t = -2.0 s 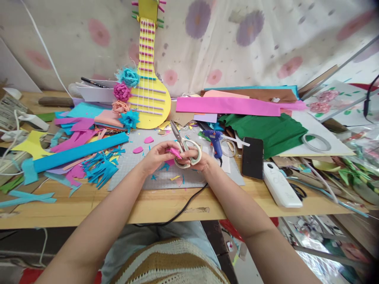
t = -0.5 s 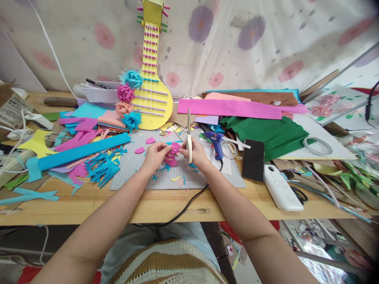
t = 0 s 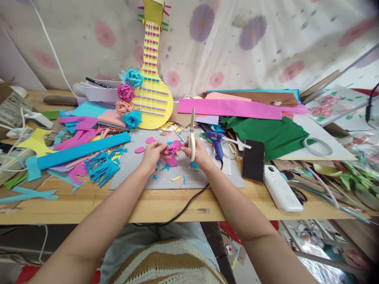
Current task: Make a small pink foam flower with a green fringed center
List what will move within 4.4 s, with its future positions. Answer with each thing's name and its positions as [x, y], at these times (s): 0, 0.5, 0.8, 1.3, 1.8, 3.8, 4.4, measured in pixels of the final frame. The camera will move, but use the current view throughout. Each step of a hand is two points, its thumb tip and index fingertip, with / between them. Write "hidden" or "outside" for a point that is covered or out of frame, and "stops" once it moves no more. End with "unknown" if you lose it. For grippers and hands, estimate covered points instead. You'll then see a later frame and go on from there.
pink foam offcut: [174, 148] [173, 149] [177, 150] [173, 150] [174, 150] [155, 147] [112, 160]
left hand: [169, 143]/[166, 147] [169, 144]/[168, 141] [177, 155]/[179, 145] [172, 148]/[169, 142] [176, 152]/[176, 152] [156, 151]/[158, 146] [118, 162]/[119, 164]
right hand: [179, 148]/[186, 144] [177, 153]/[183, 149] stops

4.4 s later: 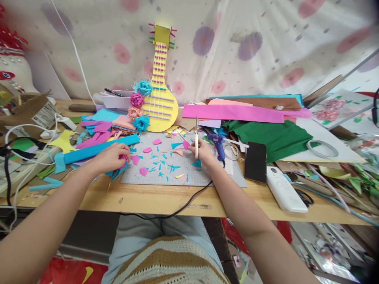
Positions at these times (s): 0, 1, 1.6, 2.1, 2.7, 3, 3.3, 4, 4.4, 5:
white-handled scissors: [197, 140] [158, 141] [168, 137] [183, 143] [185, 144] [187, 146] [189, 148] [187, 147] stops
pink foam offcut: [124, 157] [117, 154] stops
pink foam petal cutouts: [187, 145] [150, 150] [146, 147] stops
long blue foam strip: [99, 149] [99, 149] [99, 149] [99, 149] [99, 149] [99, 149] [99, 149] [99, 149] [96, 147] [84, 153]
blue fringed foam scraps: [115, 171] [115, 171] [115, 171] [115, 171] [115, 171] [115, 171] [115, 171] [115, 171] [115, 171] [100, 165]
left hand: [129, 159]/[130, 161] [145, 148]/[144, 146] [146, 144]/[140, 142] [147, 147]/[142, 146] [147, 150]/[144, 147] [147, 149]/[143, 146] [146, 148]/[144, 146] [147, 142]/[145, 146] [138, 135]/[138, 143] [114, 147]/[121, 141]
right hand: [188, 147]/[193, 145] [158, 151]/[160, 147] [163, 144]/[168, 141] [178, 149]/[183, 147] [181, 150]/[186, 146] [188, 149]/[193, 149] [192, 152]/[195, 151] [189, 151]/[192, 147] [189, 141]/[192, 151] [188, 143]/[191, 152]

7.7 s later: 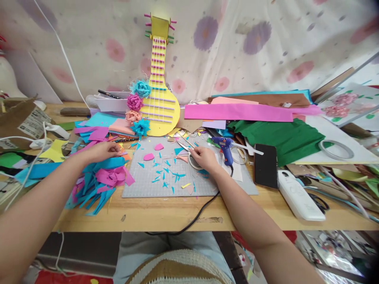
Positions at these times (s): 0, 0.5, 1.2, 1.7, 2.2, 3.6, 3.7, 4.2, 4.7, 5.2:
left hand: [126, 155]/[119, 155] [127, 143]/[126, 141] [139, 152]/[136, 151] [170, 152]/[166, 149] [178, 157]/[172, 155] [176, 162]/[174, 162] [176, 162]/[174, 162] [149, 147]/[147, 146] unknown
right hand: [190, 150]/[195, 159] [190, 150]/[196, 159] [190, 150]/[196, 159] [181, 156]/[181, 155] [176, 159]/[180, 163] [178, 156]/[180, 160] [178, 156]/[181, 160] [182, 152]/[185, 156] [180, 156]/[182, 159] [179, 156]/[182, 160]

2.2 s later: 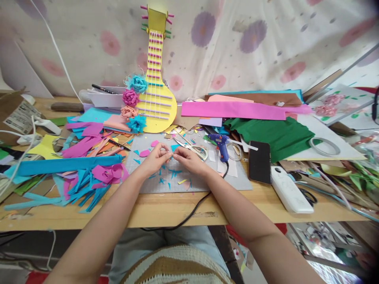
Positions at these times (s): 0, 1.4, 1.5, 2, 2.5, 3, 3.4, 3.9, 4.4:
peach foam strips: hidden hidden hidden hidden hidden [102, 138] [143, 147] [167, 164] [167, 171]
left hand: [175, 153]/[168, 151] [173, 158]/[170, 158] [173, 158]/[170, 158] [145, 143]/[143, 142] unknown
right hand: [173, 155]/[177, 159] [175, 152]/[177, 156] [175, 152]/[177, 156] [179, 149]/[181, 153] [176, 152]/[179, 156] [176, 152]/[178, 156] [176, 151]/[174, 149] [177, 151]/[178, 150] [175, 156]/[172, 150]

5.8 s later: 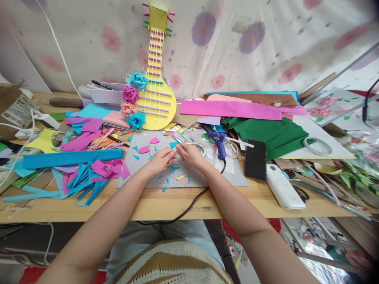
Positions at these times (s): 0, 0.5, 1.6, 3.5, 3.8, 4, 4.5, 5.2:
peach foam strips: [174, 155] [173, 159] [165, 164] [162, 152] [170, 131] [172, 130] [168, 133] [170, 133]
left hand: [179, 151]/[176, 158] [179, 152]/[176, 160] [179, 150]/[174, 150] [135, 136]/[140, 138] [148, 146]/[147, 143] [176, 152]/[177, 156] [176, 144]/[174, 146] [176, 146]/[176, 148]
right hand: [176, 146]/[179, 153] [175, 148]/[179, 156] [175, 149]/[174, 151] [180, 147]/[181, 148] [180, 140]/[183, 143] [180, 140]/[183, 143] [172, 147]/[174, 150] [173, 149]/[174, 152]

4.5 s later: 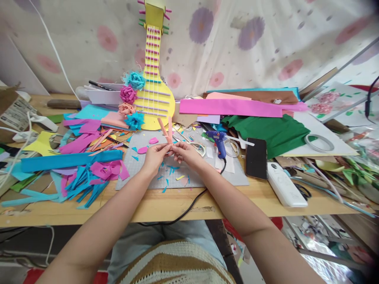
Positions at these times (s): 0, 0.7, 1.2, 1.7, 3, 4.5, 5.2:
peach foam strips: [167, 133] [169, 133] [168, 132] [178, 131] [167, 133] [124, 129] [119, 134]
blue hot glue gun: [219, 140] [219, 140] [219, 140] [219, 140] [226, 135] [217, 133] [195, 143]
small green foam piece: hidden hidden hidden hidden [206, 136] [206, 136] [179, 154]
left hand: [174, 144]/[173, 146] [175, 146]/[175, 148] [174, 146]/[173, 146] [174, 146]/[176, 144] [167, 143]/[164, 145] [130, 136]/[131, 130] [183, 149]/[180, 149]
right hand: [171, 147]/[173, 150] [172, 149]/[173, 152] [171, 150]/[171, 150] [173, 148]/[172, 152] [218, 139]/[219, 138] [209, 138]/[212, 136] [188, 152]/[187, 149]

